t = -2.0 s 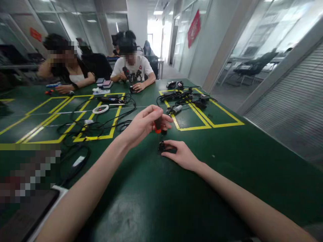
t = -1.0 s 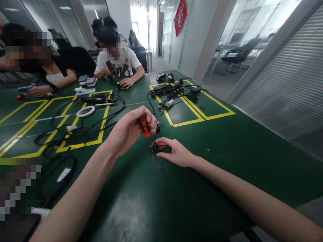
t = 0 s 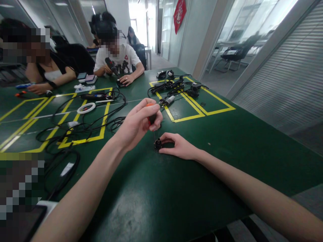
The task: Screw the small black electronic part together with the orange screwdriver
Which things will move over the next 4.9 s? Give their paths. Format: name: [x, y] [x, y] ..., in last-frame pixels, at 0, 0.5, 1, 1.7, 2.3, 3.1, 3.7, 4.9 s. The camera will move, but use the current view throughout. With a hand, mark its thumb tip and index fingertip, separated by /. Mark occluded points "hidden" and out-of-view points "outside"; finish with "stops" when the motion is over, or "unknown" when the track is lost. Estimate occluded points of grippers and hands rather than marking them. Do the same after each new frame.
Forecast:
left hand: [163, 105]/[156, 109] [154, 88]/[166, 113] [156, 90]/[167, 114] [168, 107]/[158, 113] [160, 103]/[162, 113] [157, 108]/[157, 113] [165, 107]/[155, 116] [164, 106]/[163, 113]
right hand: [158, 153]/[157, 145] [159, 150]/[154, 143] [160, 148]/[155, 144] [158, 153]/[154, 144] [157, 153]/[154, 146] [158, 153]/[154, 147] [159, 152]/[156, 146] [159, 144]/[156, 143]

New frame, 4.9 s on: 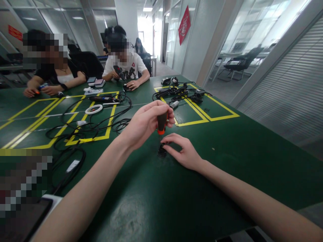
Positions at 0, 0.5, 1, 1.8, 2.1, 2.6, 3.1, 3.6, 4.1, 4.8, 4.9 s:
left hand: [172, 107]/[170, 115] [165, 99]/[174, 110] [172, 107]/[164, 115] [170, 107]/[165, 113] [173, 104]/[165, 111] [172, 109]/[168, 115] [167, 103]/[171, 117] [167, 103]/[173, 115] [172, 109]/[164, 111] [174, 113]/[166, 117] [173, 109]/[169, 116]
right hand: [164, 146]/[161, 145] [163, 146]/[163, 148] [162, 147]/[163, 147] [162, 153]/[160, 147] stops

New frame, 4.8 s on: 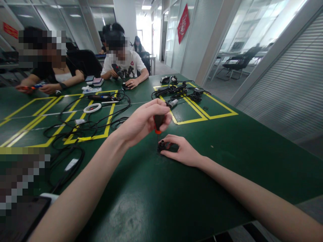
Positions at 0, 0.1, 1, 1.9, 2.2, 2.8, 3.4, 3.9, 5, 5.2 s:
left hand: [172, 110]/[164, 114] [171, 106]/[168, 113] [163, 98]/[166, 113] [166, 102]/[165, 113] [172, 104]/[164, 113] [168, 103]/[165, 112] [174, 105]/[166, 114] [164, 98]/[165, 115] stops

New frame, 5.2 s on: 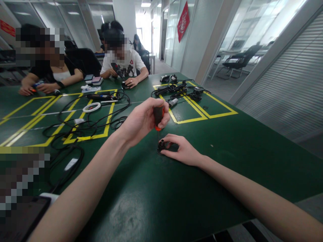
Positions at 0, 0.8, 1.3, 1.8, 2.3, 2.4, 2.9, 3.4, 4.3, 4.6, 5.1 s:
left hand: [164, 99]/[167, 112] [166, 100]/[169, 112] [170, 103]/[165, 111] [168, 99]/[166, 112] [167, 93]/[165, 113] [166, 96]/[165, 113] [165, 96]/[167, 112] [167, 100]/[165, 113] [170, 99]/[166, 115] [171, 102]/[161, 114] [169, 97]/[165, 114]

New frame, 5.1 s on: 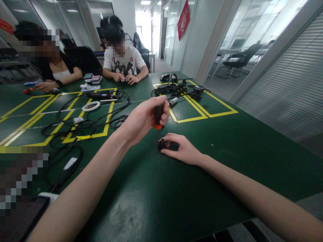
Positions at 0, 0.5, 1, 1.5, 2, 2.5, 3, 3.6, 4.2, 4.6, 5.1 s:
left hand: [169, 95]/[165, 113] [169, 92]/[168, 113] [172, 99]/[164, 111] [173, 96]/[167, 112] [168, 94]/[167, 113] [173, 93]/[169, 111] [172, 97]/[166, 110] [174, 100]/[165, 111] [176, 99]/[165, 110] [174, 100]/[165, 110] [172, 98]/[165, 110]

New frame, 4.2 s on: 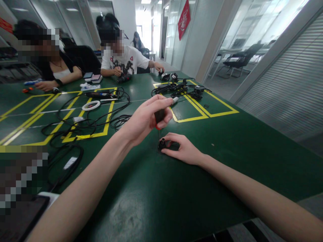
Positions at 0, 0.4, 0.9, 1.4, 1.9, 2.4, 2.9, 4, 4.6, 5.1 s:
left hand: [177, 98]/[166, 110] [175, 99]/[166, 109] [173, 97]/[166, 110] [174, 97]/[168, 111] [172, 91]/[167, 112] [173, 91]/[169, 111] [173, 89]/[169, 112] [180, 113]/[164, 113] [173, 98]/[171, 120] [190, 108]/[169, 115]

